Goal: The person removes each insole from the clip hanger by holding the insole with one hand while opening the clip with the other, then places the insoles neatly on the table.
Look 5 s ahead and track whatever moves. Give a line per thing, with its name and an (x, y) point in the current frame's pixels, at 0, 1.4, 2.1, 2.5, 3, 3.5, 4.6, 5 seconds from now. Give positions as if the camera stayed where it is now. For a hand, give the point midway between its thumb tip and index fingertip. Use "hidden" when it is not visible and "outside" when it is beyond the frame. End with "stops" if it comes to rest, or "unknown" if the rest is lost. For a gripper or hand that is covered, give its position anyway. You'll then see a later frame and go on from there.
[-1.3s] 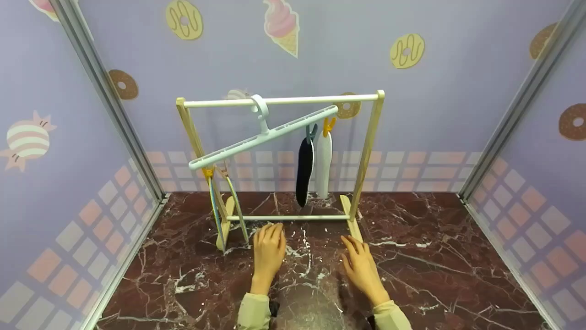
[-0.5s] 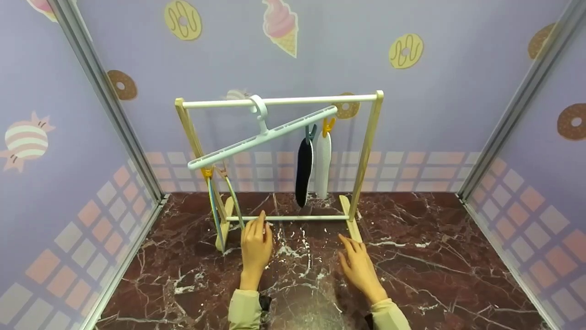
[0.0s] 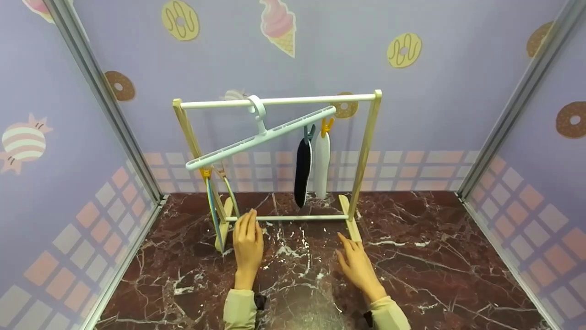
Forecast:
left hand: (253, 213) (239, 211) (238, 209) (238, 207) (235, 207) (234, 203) (228, 195) (225, 193)
right hand: (334, 238) (328, 229) (325, 225) (323, 226) (320, 226) (316, 226) (307, 227) (305, 228)

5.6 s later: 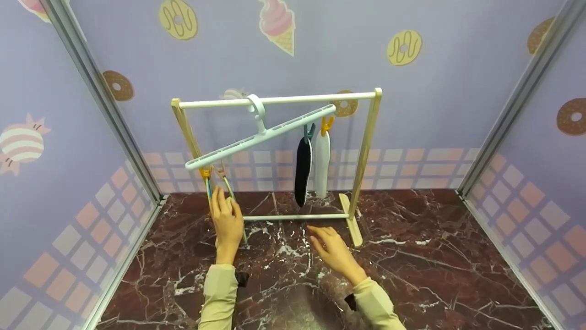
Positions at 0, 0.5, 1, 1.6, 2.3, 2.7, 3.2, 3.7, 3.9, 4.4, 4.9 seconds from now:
pale green insole: (232, 194) (232, 194) (232, 194) (232, 194) (232, 194) (238, 213) (241, 215) (245, 211) (248, 214) (252, 219) (255, 219)
left hand: (224, 189) (224, 185) (224, 181) (220, 178) (219, 173) (222, 172) (222, 171) (224, 170) (224, 170) (228, 171) (231, 175)
right hand: (306, 228) (306, 229) (306, 229) (305, 230) (305, 231) (305, 231) (304, 231) (301, 232) (300, 232) (298, 233) (294, 235)

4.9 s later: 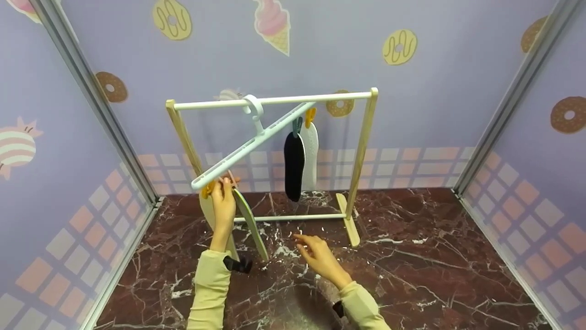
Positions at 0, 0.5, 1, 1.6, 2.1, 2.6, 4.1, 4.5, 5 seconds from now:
pale green insole: (252, 222) (254, 225) (260, 227) (265, 231) (269, 229) stops
right hand: (292, 236) (288, 238) (283, 239) (279, 239) (277, 238) (278, 239) (281, 242) stops

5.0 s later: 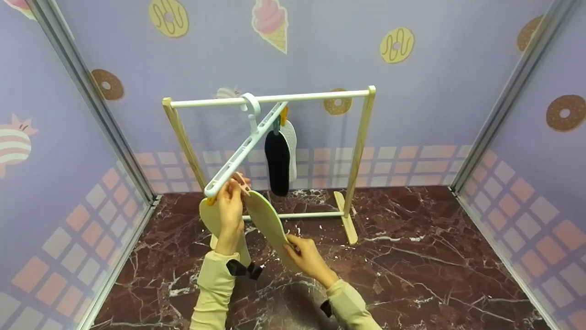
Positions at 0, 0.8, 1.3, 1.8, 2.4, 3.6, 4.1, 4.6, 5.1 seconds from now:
pale green insole: (270, 227) (272, 230) (274, 231) (278, 232) (282, 232) (295, 235) (297, 236) (297, 240) (300, 240)
left hand: (235, 174) (233, 174) (231, 174) (227, 175) (222, 173) (220, 176) (225, 179) stops
right hand: (280, 240) (281, 241) (283, 242) (285, 241) (290, 242) (298, 242) (300, 242) stops

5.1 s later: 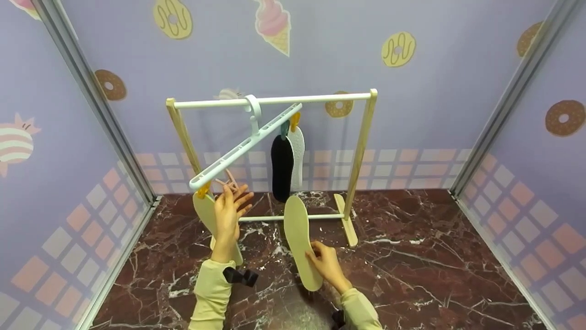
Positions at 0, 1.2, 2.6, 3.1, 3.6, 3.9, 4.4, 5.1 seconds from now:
pale green insole: (300, 242) (302, 249) (302, 253) stops

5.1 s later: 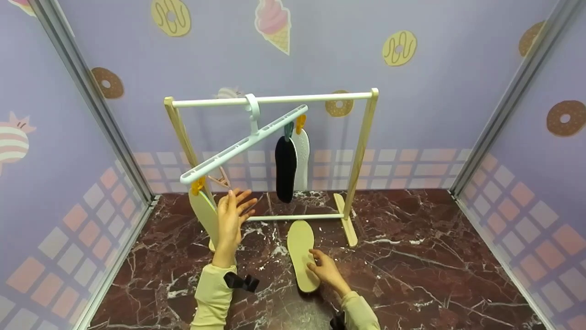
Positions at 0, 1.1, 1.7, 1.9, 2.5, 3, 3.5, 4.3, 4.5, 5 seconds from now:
left hand: (232, 187) (237, 183) (223, 184) (218, 185) (208, 188) (197, 191) (190, 192) (192, 186) (192, 183) (196, 183)

